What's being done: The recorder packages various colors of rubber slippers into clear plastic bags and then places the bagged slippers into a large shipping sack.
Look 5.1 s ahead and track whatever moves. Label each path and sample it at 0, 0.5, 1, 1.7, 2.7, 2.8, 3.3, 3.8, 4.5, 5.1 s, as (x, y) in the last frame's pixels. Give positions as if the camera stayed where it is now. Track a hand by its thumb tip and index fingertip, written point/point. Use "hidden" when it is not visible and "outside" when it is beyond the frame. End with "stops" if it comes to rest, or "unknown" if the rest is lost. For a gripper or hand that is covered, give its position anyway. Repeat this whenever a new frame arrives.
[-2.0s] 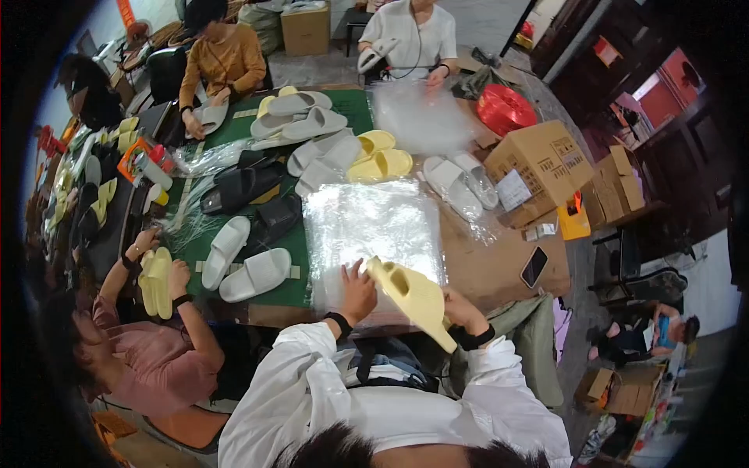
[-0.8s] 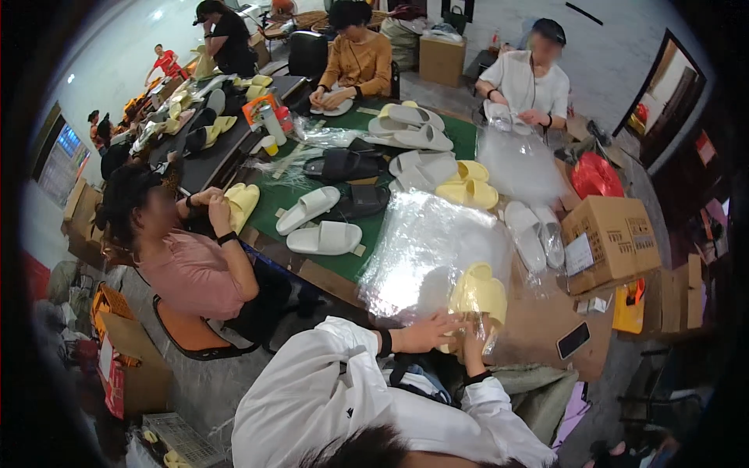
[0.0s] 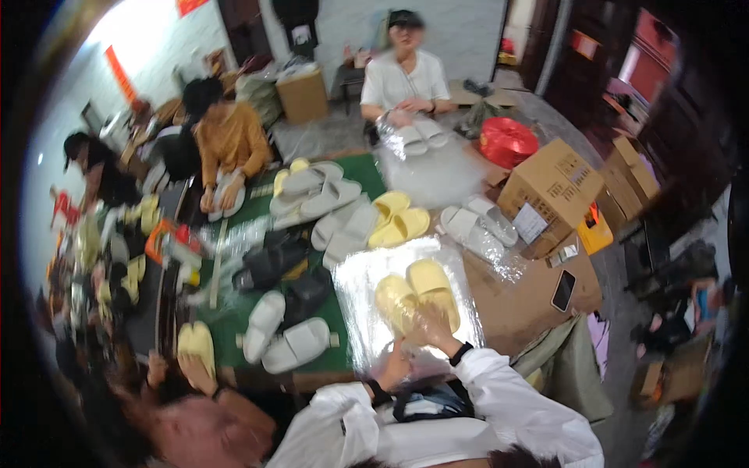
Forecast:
left hand: (409, 361)/(407, 338) (417, 333)/(416, 312) (428, 304)/(429, 274) (451, 291)/(454, 262) (444, 314)/(453, 282) (437, 307)/(438, 273) (407, 354)/(405, 323) (426, 365)/(416, 330) (405, 355)/(393, 328) (395, 354)/(382, 348)
right hand: (413, 326)/(418, 312) (418, 291)/(425, 283) (431, 295)/(438, 289) (452, 284)/(455, 279) (441, 328)/(437, 310) (456, 310)/(456, 290) (531, 285)/(530, 285) (507, 274)/(509, 257) (470, 292)/(498, 239) (474, 357)/(451, 310)

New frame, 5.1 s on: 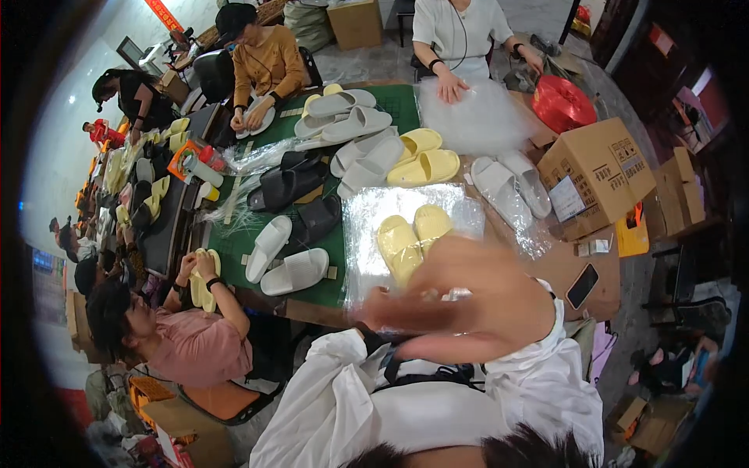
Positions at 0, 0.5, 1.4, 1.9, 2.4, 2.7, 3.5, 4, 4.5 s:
pair of yellow slippers: (415, 240) (427, 246) (525, 180) (507, 210) stops
clear plastic bag: (413, 248) (426, 255) (529, 195) (513, 225) stops
pair of light grey slippers: (282, 260) (282, 260) (282, 260) (300, 254) (303, 257) (307, 244) (435, 252) (440, 256) (458, 318)
left hand: (395, 298)/(384, 289) (414, 285)/(418, 281) (333, 266)/(334, 263) (317, 250)/(294, 253) (305, 254)/(302, 248) (309, 254)/(304, 243) (438, 272)/(435, 256) (410, 324)/(419, 313) (411, 320)/(426, 304)
right hand: (420, 353)/(380, 292) (431, 319)/(427, 331) (539, 215)/(537, 208) (478, 205)/(472, 212) (461, 149)/(428, 138) (418, 195)/(409, 192) (471, 251)/(478, 232) (429, 266)/(434, 257) (484, 320)/(472, 311)

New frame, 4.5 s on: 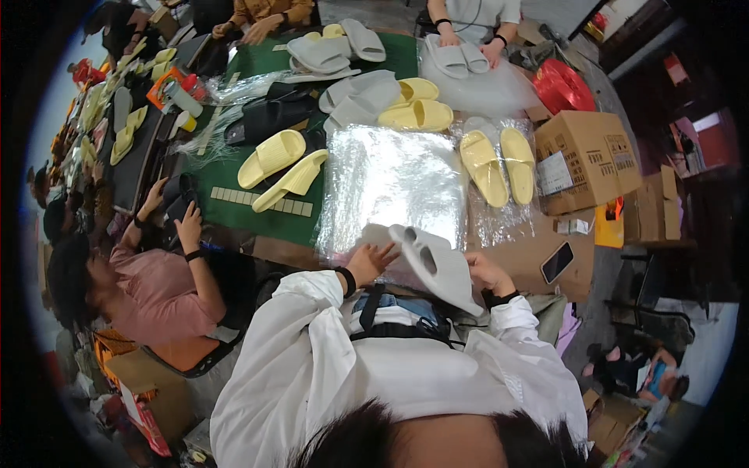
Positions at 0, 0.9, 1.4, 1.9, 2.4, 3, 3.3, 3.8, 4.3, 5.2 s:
pair of light grey slippers: (435, 267) (402, 282) (429, 251) (424, 213) (398, 196) (443, 189) (516, 153) (516, 159) (508, 188) (508, 188)
clear plastic bag: (393, 199) (387, 192) (379, 188) (399, 190) (393, 194) (428, 184) (502, 133) (514, 160) (499, 189) (499, 189)
left hand: (381, 269)/(397, 253) (376, 238)/(379, 232) (400, 247)/(413, 238) (411, 279)/(419, 276) (427, 243)/(434, 240) (419, 250)/(430, 235) (394, 239)/(400, 232) (347, 215)/(336, 198) (303, 176)/(269, 177) (300, 168)/(293, 161)
right hand: (458, 274)/(446, 264) (421, 293)/(413, 283) (417, 281)/(423, 274) (412, 246)/(423, 237) (425, 258)/(418, 240) (503, 155)/(488, 146) (572, 154)/(562, 141) (545, 177)/(542, 174) (442, 217)/(467, 208) (400, 232)/(420, 219)

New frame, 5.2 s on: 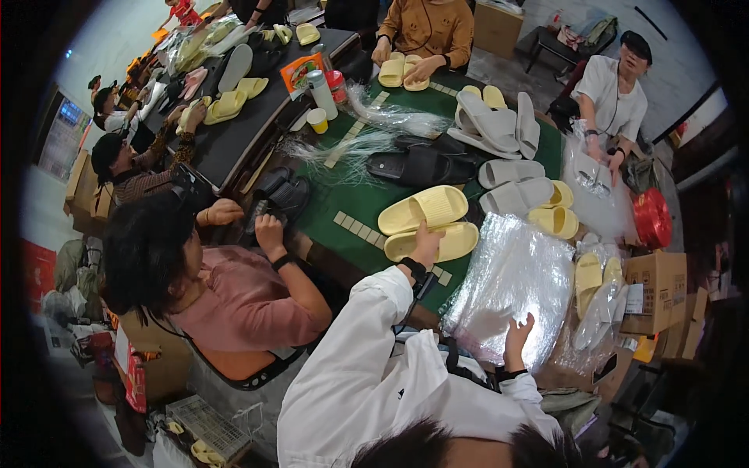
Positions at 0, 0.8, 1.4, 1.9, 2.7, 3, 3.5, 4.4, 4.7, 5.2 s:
pair of yellow slippers: (427, 226) (531, 303) (517, 307) (534, 334) (524, 360) (523, 360) (525, 361) (529, 340) (539, 337) (522, 317)
clear plastic bag: hidden hidden (505, 286) (506, 292) (514, 284) (510, 281) (508, 279) (517, 289) (508, 276) (495, 266)
left hand: (446, 232)/(438, 219) (531, 303)/(537, 319) (469, 337)/(475, 331) (485, 347)/(493, 328) (491, 335)/(497, 318) (488, 338)/(495, 322) (486, 333)/(489, 323) (511, 315)/(523, 302) (520, 321)/(533, 307) (509, 310)/(522, 294)
right hand: (512, 320)/(529, 313) (547, 317)/(564, 305) (503, 319)/(510, 306) (543, 336)/(541, 325) (538, 359)/(529, 355) (537, 360)/(528, 355) (537, 364)/(530, 359) (538, 345)/(536, 346) (539, 339)/(541, 336) (523, 331)/(524, 326)

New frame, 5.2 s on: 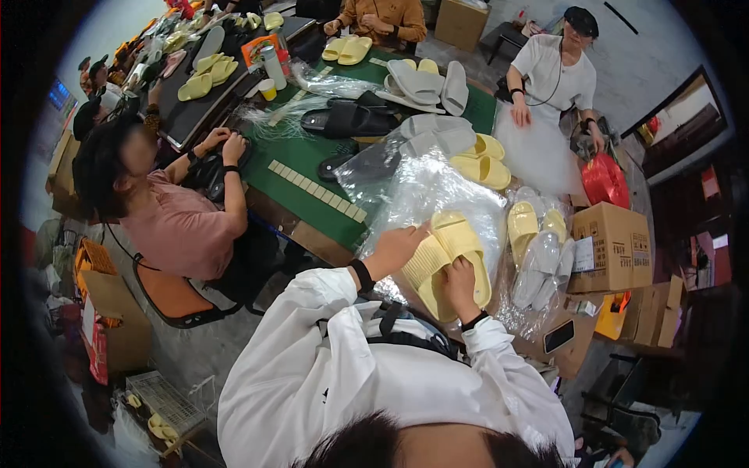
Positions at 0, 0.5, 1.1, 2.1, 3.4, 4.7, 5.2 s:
pair of yellow slippers: (446, 263) (438, 274) (420, 245) (552, 230) stops
clear plastic bag: (404, 199) (389, 197) (410, 216) (423, 233) (428, 225) (552, 239) (552, 239)
pair of black slippers: (349, 119) (349, 119) (349, 119) (344, 123) (373, 139) (446, 252) (451, 256)
left hand: (419, 242)/(430, 223) (403, 239)/(412, 223) (417, 262)/(435, 249) (346, 125)/(319, 109) (377, 130)/(381, 126) (457, 249)/(450, 239) (404, 279)/(401, 274)
right hand: (445, 274)/(445, 269) (440, 296)/(442, 290) (418, 254)/(422, 250) (421, 297)/(424, 286) (443, 272)/(428, 262) (496, 285)/(504, 277) (438, 268)/(441, 255)

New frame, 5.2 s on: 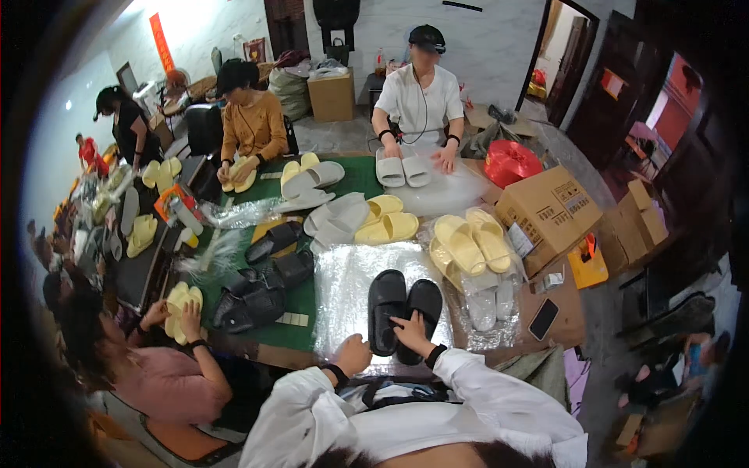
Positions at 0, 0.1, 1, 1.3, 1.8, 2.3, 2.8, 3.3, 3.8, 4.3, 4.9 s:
pair of black slippers: (404, 312) (404, 313) (415, 331) (421, 345) (435, 345) (425, 340) (427, 321) (415, 312) (426, 280) (413, 281) (352, 330)
clear plastic bag: (369, 302) (369, 302) (369, 302) (369, 302) (374, 303) (373, 301) (374, 302) (383, 299) (400, 267) (399, 283) (336, 325)
left hand: (369, 353)/(365, 350) (369, 360)/(369, 351) (379, 370)/(387, 357) (376, 361)/(387, 345) (372, 342)/(383, 329) (378, 323)/(382, 307) (390, 317)/(389, 295) (401, 335)/(412, 312) (404, 354)/(419, 335) (402, 359)/(421, 346) (353, 307)/(357, 297)
right hand: (395, 329)/(392, 316) (390, 326)/(389, 312) (414, 344)/(426, 331) (424, 347)/(435, 337) (458, 337)/(450, 334) (442, 342)/(437, 345) (442, 323)/(446, 324) (418, 329)/(425, 318) (418, 310)/(423, 294) (412, 291)/(423, 284) (357, 320)/(351, 310)

